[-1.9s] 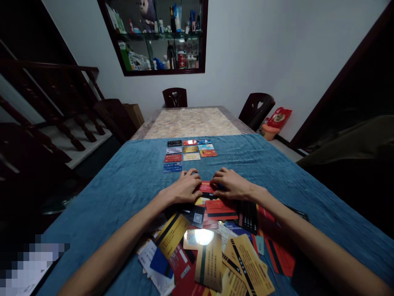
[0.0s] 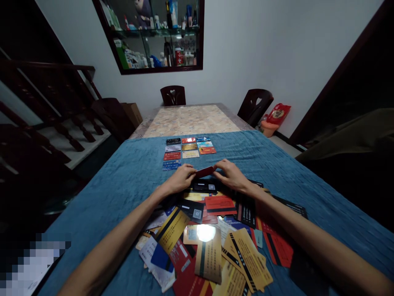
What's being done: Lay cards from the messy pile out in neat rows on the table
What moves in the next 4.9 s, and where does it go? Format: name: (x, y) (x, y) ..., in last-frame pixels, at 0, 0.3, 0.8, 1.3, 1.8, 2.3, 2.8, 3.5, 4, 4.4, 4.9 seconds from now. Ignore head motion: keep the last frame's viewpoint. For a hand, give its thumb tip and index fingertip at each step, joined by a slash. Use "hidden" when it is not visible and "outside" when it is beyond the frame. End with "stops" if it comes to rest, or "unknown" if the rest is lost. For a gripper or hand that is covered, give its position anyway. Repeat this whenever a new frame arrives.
red card with gold lettering: (205, 172) (205, 171) (209, 169) (206, 174) (203, 173) (202, 172) (202, 172) (203, 170) (203, 169) (203, 170) (200, 161)
left hand: (195, 175)/(199, 176) (196, 175)/(200, 176) (200, 173)/(206, 168) (202, 176)/(205, 176) (193, 173)/(195, 172) (189, 173)/(195, 169) (190, 177)/(196, 169) (195, 179)/(198, 166) (195, 177)/(197, 165) (195, 177)/(198, 165) (192, 168)/(195, 158)
right hand: (213, 172)/(212, 173) (214, 169)/(212, 170) (211, 168)/(208, 168) (206, 174)/(204, 175) (213, 171)/(207, 169) (212, 174)/(206, 167) (212, 175)/(205, 165) (211, 175)/(206, 162) (212, 175)/(207, 161) (213, 175)/(208, 163) (208, 167)/(203, 155)

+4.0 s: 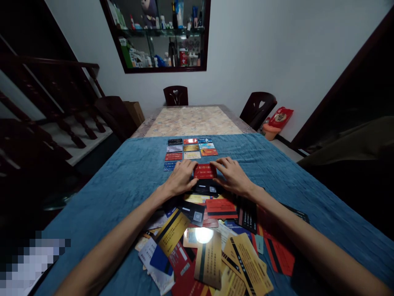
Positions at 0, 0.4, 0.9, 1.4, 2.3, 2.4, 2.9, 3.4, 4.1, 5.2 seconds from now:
red card with gold lettering: (204, 171) (205, 171) (201, 162) (195, 149) (190, 139) stops
left hand: (196, 179)/(199, 167) (196, 179)/(199, 167) (194, 170)/(196, 160) (189, 156)/(191, 149) (186, 143)/(186, 140) (186, 143)/(186, 140) (185, 144)/(186, 143) (185, 145)/(186, 143) (185, 142)/(188, 143) (192, 165)/(197, 168)
right hand: (214, 177)/(209, 163) (214, 177)/(210, 165) (210, 169)/(205, 157) (204, 155)/(200, 146) (197, 142)/(196, 139) (196, 143)/(195, 139) (197, 144)/(195, 140) (197, 144)/(194, 139) (197, 143)/(194, 140) (205, 157)/(205, 159)

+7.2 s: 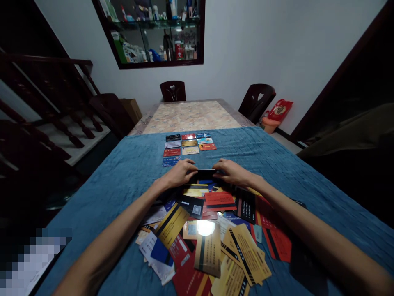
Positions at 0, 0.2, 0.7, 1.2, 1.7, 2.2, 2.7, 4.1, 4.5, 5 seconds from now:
black card with QR code: (206, 174) (206, 173) (206, 171) (205, 169) (203, 170) (203, 169) (205, 164) (204, 167) stops
left hand: (195, 172)/(197, 177) (195, 172)/(196, 176) (193, 171)/(198, 174) (191, 171)/(200, 168) (190, 172)/(198, 166) stops
right hand: (214, 175)/(215, 178) (215, 176)/(215, 178) (215, 174)/(215, 176) (214, 173)/(208, 166) (216, 173)/(207, 164) (215, 173)/(207, 162) (215, 161)/(212, 162) (214, 163)/(210, 164) (213, 165)/(209, 164) (213, 168)/(208, 163)

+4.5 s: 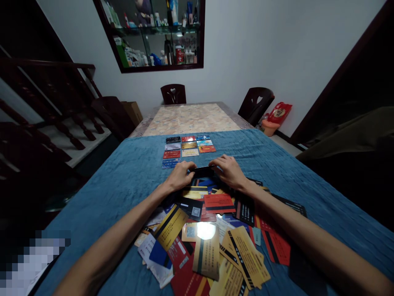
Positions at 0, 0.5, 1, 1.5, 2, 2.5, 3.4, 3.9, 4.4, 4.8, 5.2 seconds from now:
black card with QR code: (203, 172) (203, 170) (202, 170) (202, 168) (203, 168) (204, 165) (208, 169) (211, 157) stops
left hand: (192, 173)/(197, 170) (192, 171)/(196, 169) (192, 170)/(197, 169) (191, 169)/(196, 166) (192, 168)/(196, 164) (193, 170)/(197, 162) (200, 175)/(203, 163) (204, 162)/(204, 155) (205, 161)/(202, 156) (204, 161)/(202, 158) (204, 160)/(201, 159)
right hand: (212, 167)/(209, 167) (212, 170)/(208, 165) (211, 174)/(205, 163) (212, 173)/(205, 161) (213, 170)/(206, 160) (215, 170)/(208, 158) (220, 173)/(209, 161) (219, 162)/(212, 152) (218, 160)/(215, 154) stops

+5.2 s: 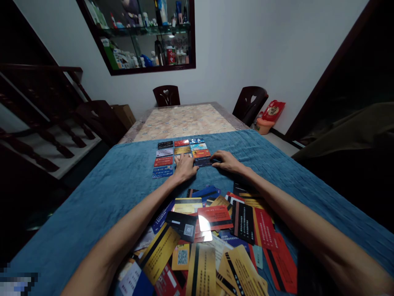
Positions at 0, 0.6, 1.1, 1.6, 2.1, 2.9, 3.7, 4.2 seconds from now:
red card with black stripe: (215, 218) (215, 218) (215, 218) (215, 218) (215, 218) (212, 217) (214, 208) (213, 198)
left hand: (198, 167)/(196, 165) (199, 170)/(196, 168) (195, 179)/(193, 179) (195, 195)/(194, 194) (203, 212)/(201, 206) (208, 233)/(203, 223) (204, 212)/(205, 215) (199, 200)/(204, 204)
right hand: (212, 165)/(209, 161) (215, 166)/(213, 155) (231, 169)/(236, 158) (236, 175)/(246, 173) (226, 201)/(222, 188) (222, 231)/(216, 216) (225, 210)/(217, 206) (225, 201)/(214, 190)

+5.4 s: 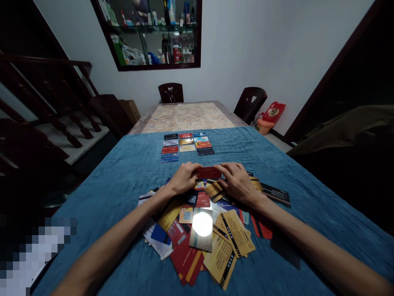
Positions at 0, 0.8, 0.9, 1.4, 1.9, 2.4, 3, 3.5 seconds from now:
red card with black stripe: (209, 173) (207, 171) (206, 170) (204, 166) (199, 160) (193, 151) (188, 140) (187, 135)
left hand: (195, 174)/(204, 170) (195, 172)/(201, 164) (195, 173)/(200, 165) (194, 173)/(198, 160) (189, 165)/(193, 155) (185, 156)/(189, 147) (181, 145)/(184, 139) (180, 139)/(182, 135)
right hand: (220, 177)/(213, 167) (219, 173)/(213, 164) (218, 173)/(213, 164) (212, 170)/(208, 160) (206, 164)/(202, 154) (201, 156)/(195, 146) (196, 144)/(193, 137) (194, 137)/(191, 134)

